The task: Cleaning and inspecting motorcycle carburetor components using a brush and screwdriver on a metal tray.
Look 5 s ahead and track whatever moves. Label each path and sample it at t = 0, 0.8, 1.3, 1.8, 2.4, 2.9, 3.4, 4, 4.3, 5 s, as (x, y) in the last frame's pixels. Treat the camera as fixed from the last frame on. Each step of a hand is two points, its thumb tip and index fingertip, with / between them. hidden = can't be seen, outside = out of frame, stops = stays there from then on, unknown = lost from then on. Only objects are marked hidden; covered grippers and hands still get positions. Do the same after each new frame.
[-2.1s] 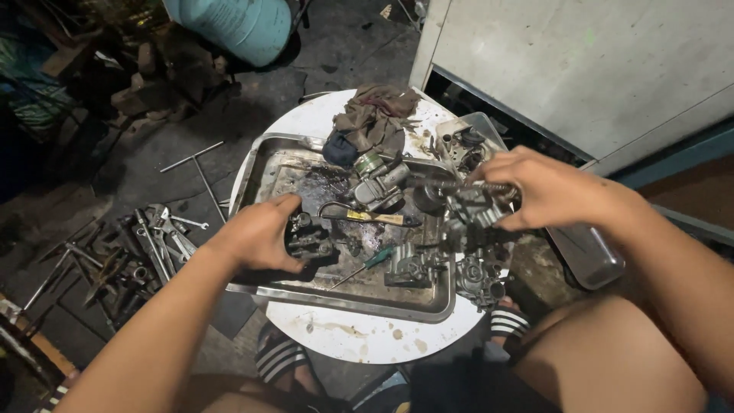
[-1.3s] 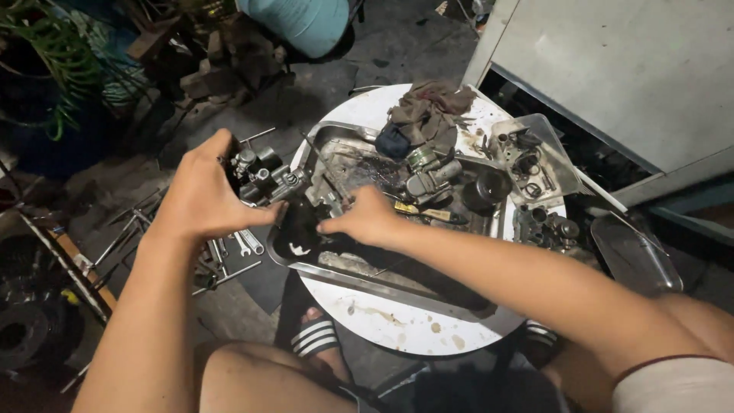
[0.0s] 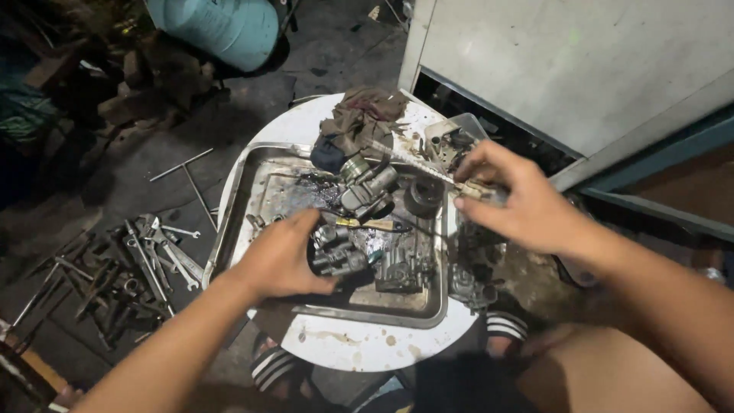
dark grimy carburetor: (337, 252) (365, 281) stops
screwdriver with yellow and black handle: (445, 178) (467, 224) (440, 220) (439, 226) (440, 228) (421, 227) (421, 218) (419, 219) (411, 220) (406, 228)
left hand: (334, 289)/(319, 231) (364, 314)/(353, 239) (368, 311)/(367, 235) (368, 312)/(367, 234) (367, 312)/(366, 235) (366, 312)/(367, 232) (365, 309)/(366, 232) (365, 309)/(366, 232) (364, 309)/(366, 232) (356, 316)/(369, 242)
right hand: (461, 201)/(462, 170) (469, 232)/(466, 211) (444, 233)/(437, 213) (445, 241)/(435, 219) (447, 245)/(435, 222) (423, 242)/(414, 207) (421, 226)/(417, 195) (417, 230)/(413, 194) (412, 230)/(408, 186) (414, 241)/(400, 197)

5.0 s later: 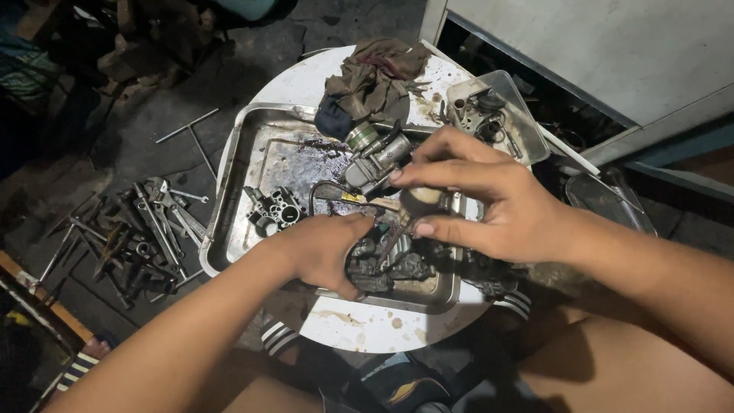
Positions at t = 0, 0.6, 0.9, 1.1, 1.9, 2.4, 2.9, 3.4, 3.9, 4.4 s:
screwdriver with yellow and black handle: (407, 217) (424, 196) (429, 196) (424, 193) (419, 194) (421, 196) (417, 192) (419, 196) (420, 194) (426, 192)
right hand: (417, 232)/(400, 178) (448, 194)/(440, 134) (443, 195)/(440, 142) (451, 187)/(443, 139) (453, 186)/(436, 137) (445, 196)/(436, 148) (453, 178)/(439, 136) (457, 183)/(440, 139) (448, 187)/(443, 143) (452, 186)/(451, 150)

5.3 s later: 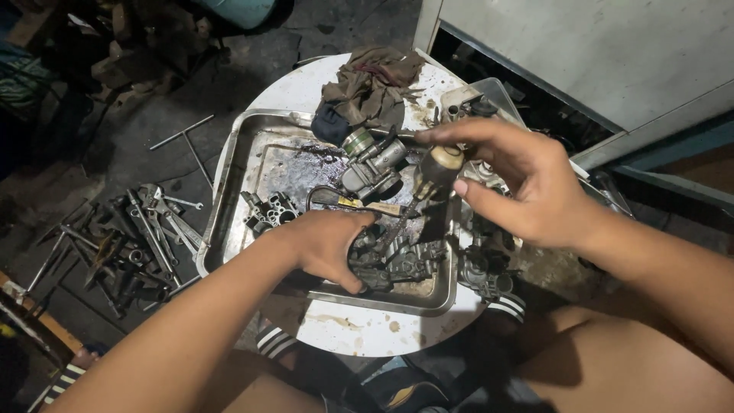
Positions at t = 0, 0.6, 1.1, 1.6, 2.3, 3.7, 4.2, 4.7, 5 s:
right hand: (455, 187)/(440, 137) (442, 193)/(436, 146) (451, 190)/(445, 162) (446, 192)/(437, 149) (450, 201)/(435, 153) (455, 191)/(445, 152) (445, 191)/(443, 148) (452, 185)/(434, 145) (445, 189)/(439, 147)

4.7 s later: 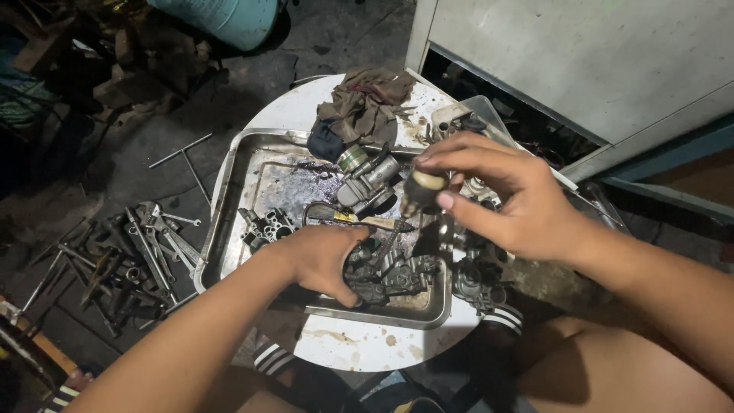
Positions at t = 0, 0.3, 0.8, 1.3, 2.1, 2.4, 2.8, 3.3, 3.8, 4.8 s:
right hand: (440, 200)/(422, 162) (433, 204)/(427, 164) (438, 194)/(425, 156) (448, 193)/(424, 158) (442, 193)/(428, 148) (433, 201)/(422, 156) (435, 200)/(430, 158) (434, 199)/(424, 159) (449, 185)/(433, 158) (439, 204)/(428, 167)

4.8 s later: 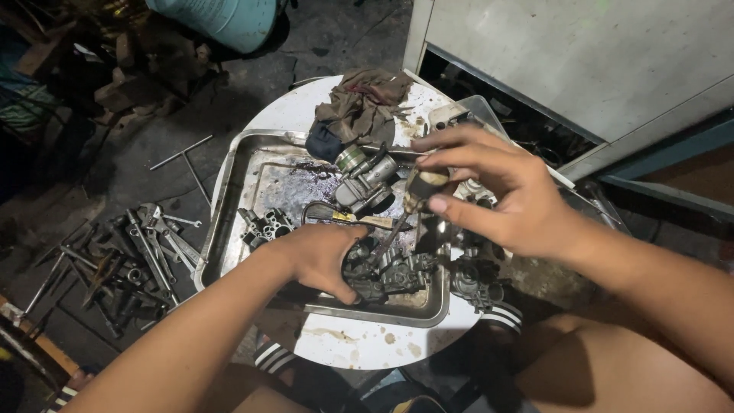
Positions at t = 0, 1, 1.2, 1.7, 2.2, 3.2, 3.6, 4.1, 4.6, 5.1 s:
screwdriver with yellow and black handle: (409, 208) (408, 209) (405, 210) (415, 205) (414, 219) (454, 194) (452, 190) (446, 191) (430, 213) (408, 251)
left hand: (353, 305)/(364, 226) (354, 306)/(365, 226) (353, 305)/(364, 227) (354, 305)/(367, 226) (352, 316)/(377, 240) (357, 314)/(366, 292) (353, 311)/(369, 290) (360, 312)/(381, 280) (364, 304)/(365, 295) (369, 311)/(379, 287)
right hand: (433, 202)/(422, 165) (433, 201)/(421, 160) (433, 211)/(420, 164) (434, 203)/(435, 168) (428, 219)/(429, 182) (469, 194)/(477, 150) (467, 188)/(477, 144) (461, 190)/(467, 149) (438, 221)/(434, 187) (413, 266)/(395, 241)

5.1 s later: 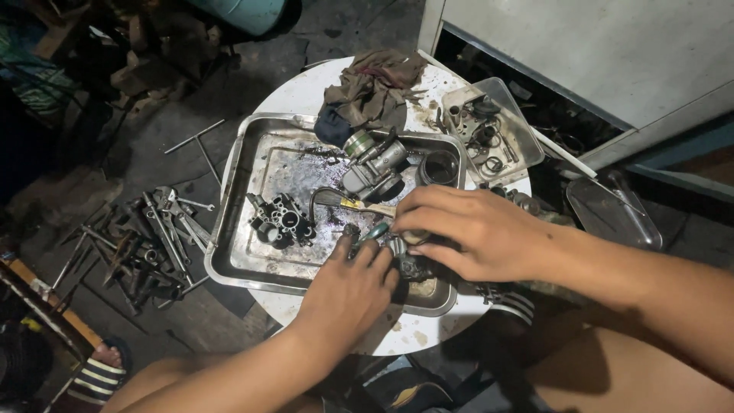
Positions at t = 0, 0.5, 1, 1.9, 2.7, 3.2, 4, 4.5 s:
screwdriver with yellow and black handle: (412, 237) (413, 233) (414, 230) (419, 225) (418, 222) (416, 220) (420, 216) (415, 212)
left hand: (373, 297)/(384, 273) (360, 307)/(371, 286) (360, 315)/(371, 291) (368, 296)/(368, 289) (364, 314)/(369, 274) (361, 299)/(370, 267) (375, 271)/(375, 264) (340, 269)/(339, 269)
right hand: (416, 252)/(398, 226) (419, 249)/(399, 221) (421, 246)/(398, 219) (421, 243)/(403, 215) (424, 240)/(402, 208) (424, 237)/(402, 204) (428, 233)/(404, 197) (424, 226)/(407, 191)

